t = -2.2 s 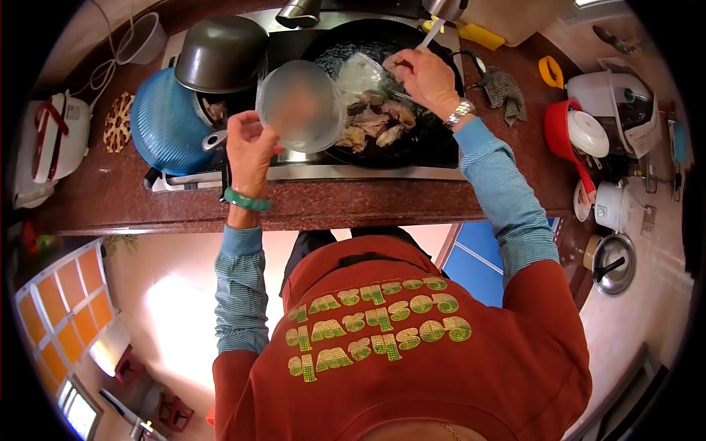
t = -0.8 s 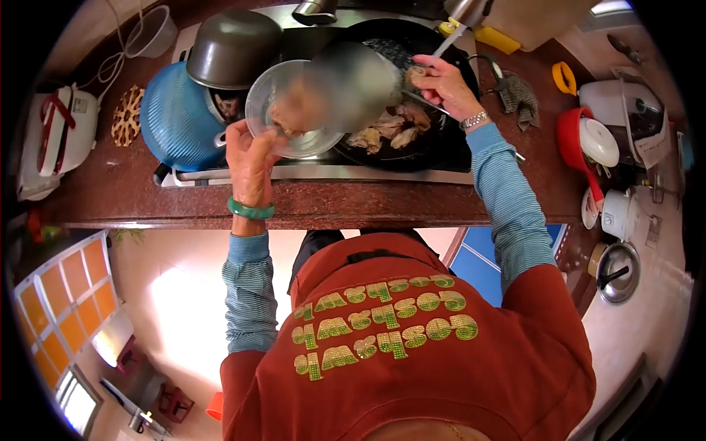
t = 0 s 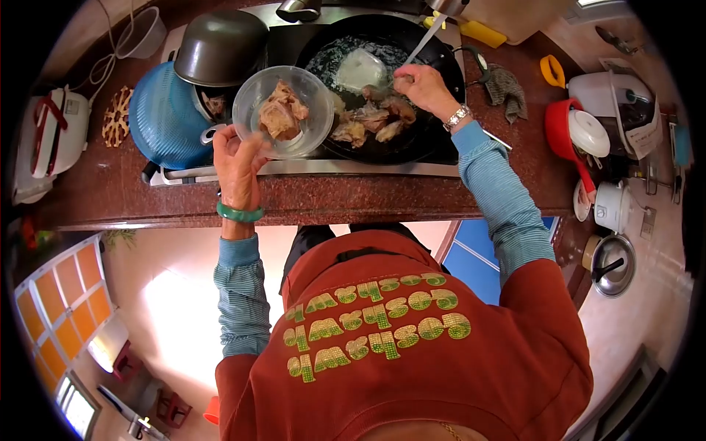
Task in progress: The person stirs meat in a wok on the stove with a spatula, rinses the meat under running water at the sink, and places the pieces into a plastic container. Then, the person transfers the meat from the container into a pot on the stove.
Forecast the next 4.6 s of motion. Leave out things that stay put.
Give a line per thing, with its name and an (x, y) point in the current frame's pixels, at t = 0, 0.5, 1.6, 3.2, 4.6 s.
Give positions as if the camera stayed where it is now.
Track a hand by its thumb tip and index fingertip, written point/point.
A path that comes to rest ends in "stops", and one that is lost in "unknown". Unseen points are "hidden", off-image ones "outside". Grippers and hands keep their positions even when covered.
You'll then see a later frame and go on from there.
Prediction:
clear plastic container: (284, 112) (290, 118) (280, 121) (243, 136) (287, 117)
small round meat piece: (399, 82) (318, 121) (309, 122) (272, 131) (317, 120)
greyish meat piece: hidden (371, 88) (399, 72) (237, 152) (278, 146)
left hand: (255, 135)/(242, 128) (259, 141)/(250, 131) (251, 147)/(241, 137) (217, 170)/(211, 157) (256, 143)/(246, 131)
right hand: (393, 83)/(394, 74) (362, 81)/(359, 68) (400, 73)/(389, 64) (363, 66)/(350, 67) (348, 62)/(342, 53)

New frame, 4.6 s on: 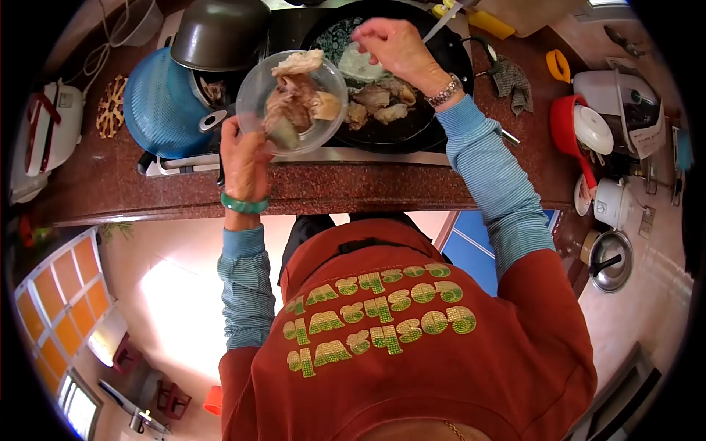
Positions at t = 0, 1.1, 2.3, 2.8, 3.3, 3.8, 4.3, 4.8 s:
clear plastic container: (292, 103) (265, 111) (331, 104) (294, 101) (251, 109) (265, 111) (287, 101) (287, 101)
small round meat piece: (324, 106) (295, 108) hidden (326, 103) (282, 104) (297, 107) (318, 100) (325, 102)
greyish meat piece: (282, 132) (261, 141) hidden (288, 134) (250, 138) (263, 140) (286, 129) hidden
pale meat piece: (298, 63) (277, 86) hidden (314, 76) (266, 81) (282, 83) (305, 75) (307, 72)
large meat piece with skin: (397, 89) (406, 43) (325, 94) (274, 77) (227, 88) (243, 87) (262, 76) (263, 77)
yellow-skinned meat piece: hidden (397, 89) hidden (388, 86) (382, 89) (410, 49) (411, 69) (299, 109)
left hand: (259, 130)/(248, 117) (236, 142)/(224, 131) (297, 121)/(285, 102) (259, 133)/(252, 114) (221, 145)/(214, 131) (236, 145)/(224, 132) (257, 129)/(243, 116) (258, 133)/(243, 120)
right hand: (358, 46)/(351, 38) (414, 32)/(405, 33) (324, 67)/(328, 64) (392, 76)/(381, 67) (379, 100)/(379, 90) (412, 50)/(408, 30) (405, 68)/(400, 42) (366, 58)/(364, 50)

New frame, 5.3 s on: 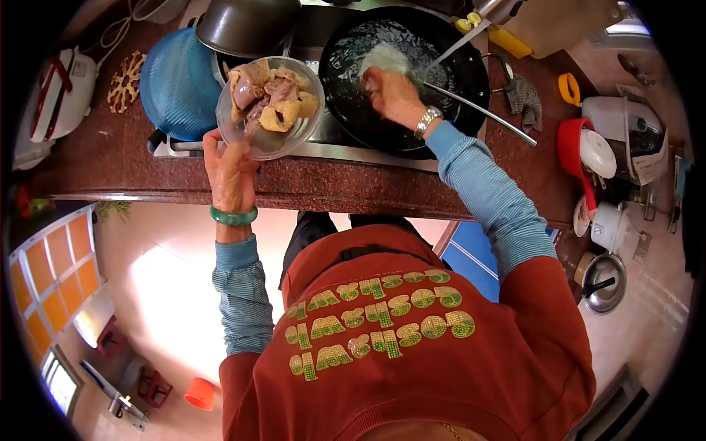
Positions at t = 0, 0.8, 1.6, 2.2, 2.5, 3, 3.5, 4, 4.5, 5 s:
clear plastic container: (270, 108) (285, 102) (312, 95) (330, 92) (313, 84) (305, 96) (296, 93) (387, 59) (438, 49) (445, 56)
small round meat piece: (307, 105) (322, 101) (349, 103) hidden hidden hidden hidden hidden hidden hidden
pale meat piece: (291, 78) (305, 74) (336, 71) hidden hidden hidden hidden hidden hidden hidden
large meat piece with skin: (248, 83) (264, 75) (297, 68) (318, 63) (308, 61) (291, 58) (283, 56) (383, 24) (433, 23) (447, 28)
yellow-skinned meat piece: (279, 115) (293, 110) (324, 104) (344, 100) (339, 99) (331, 97) (322, 97) (408, 69) (455, 60) hidden
brownish meat pieces: (373, 84) (430, 59) (432, 72) (404, 38) (301, 72) (286, 88) (277, 85) (385, 45) (446, 42) (455, 48)
left hand: (243, 140)/(228, 128) (255, 133)/(241, 119) (279, 122)/(264, 107) (299, 115)/(285, 100) (305, 100)/(284, 77) (275, 128)/(259, 76) (266, 126)/(253, 72) (359, 76)/(349, 28) (412, 47)/(404, 21) (421, 69)/(413, 29)
right hand: (373, 96)/(367, 85) (422, 55)/(424, 46) (426, 71)/(430, 65) (400, 47)/(402, 41) (310, 122)/(299, 97) (350, 1)/outside outside (474, 34)/(465, 33) (341, 5)/outside (462, 58)/(482, 45)

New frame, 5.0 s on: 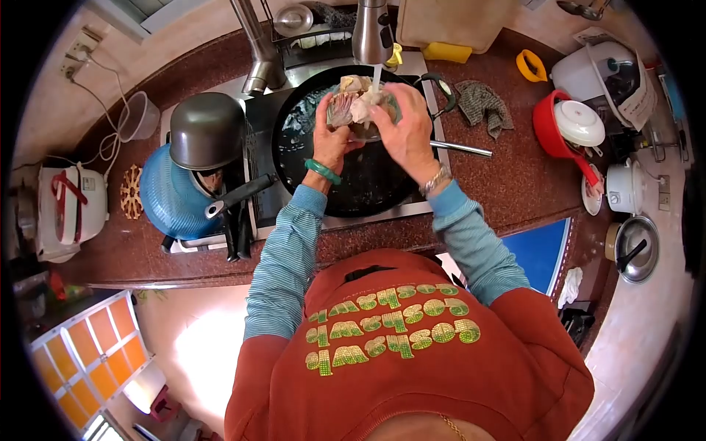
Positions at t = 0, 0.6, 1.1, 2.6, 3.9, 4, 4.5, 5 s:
clear plastic container: (362, 111) (372, 114) (368, 115) (255, 166) (303, 126) stops
brownish meat pieces: (355, 107) (360, 107) (354, 106) (245, 163) hidden hidden hidden hidden
left hand: (350, 131)/(332, 94) (363, 129)/(349, 93) (357, 129)/(342, 90) (253, 182)/(236, 140) (302, 137)/(321, 98) (299, 136)/(321, 96) (303, 138)/(324, 97) (296, 140)/(325, 99)
right hand: (369, 112)/(385, 86) (357, 119)/(380, 73) (353, 110)/(376, 71) (251, 155)/(260, 129) (322, 120)/(311, 108) (325, 119)/(314, 110) (324, 123)/(318, 111) (315, 124)/(315, 113)

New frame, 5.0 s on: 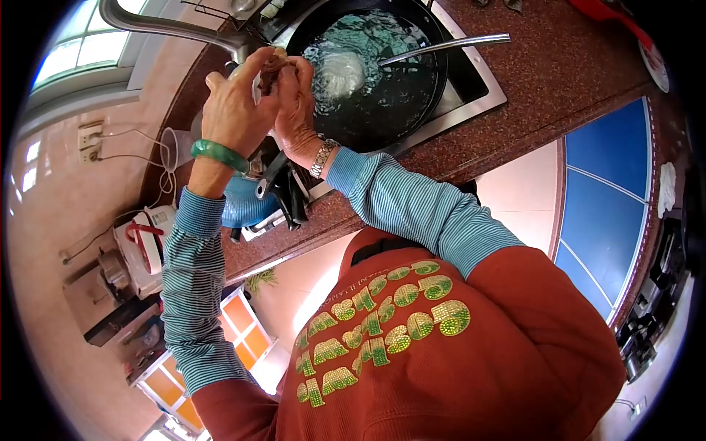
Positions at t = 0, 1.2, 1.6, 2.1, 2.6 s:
clear plastic container: (271, 80) (666, 306) hidden hidden hidden
left hand: (265, 97)/(269, 48) (656, 308)/(681, 276) unknown

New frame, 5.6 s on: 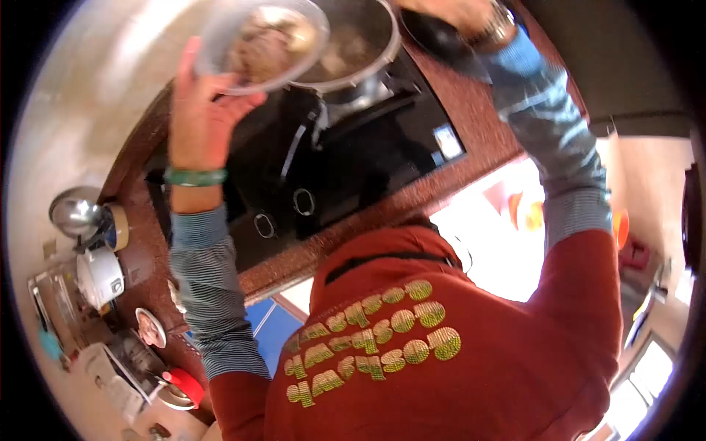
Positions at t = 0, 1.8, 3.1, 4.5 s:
clear plastic container: (263, 42) (294, 34) (219, 58) (244, 28)
left hand: (222, 75)/(204, 42) (238, 44)/(244, 16) (191, 92)/(176, 59) (209, 54)/(194, 34)
right hand: outside (296, 19)/(305, 12) (239, 29)/(233, 16) outside

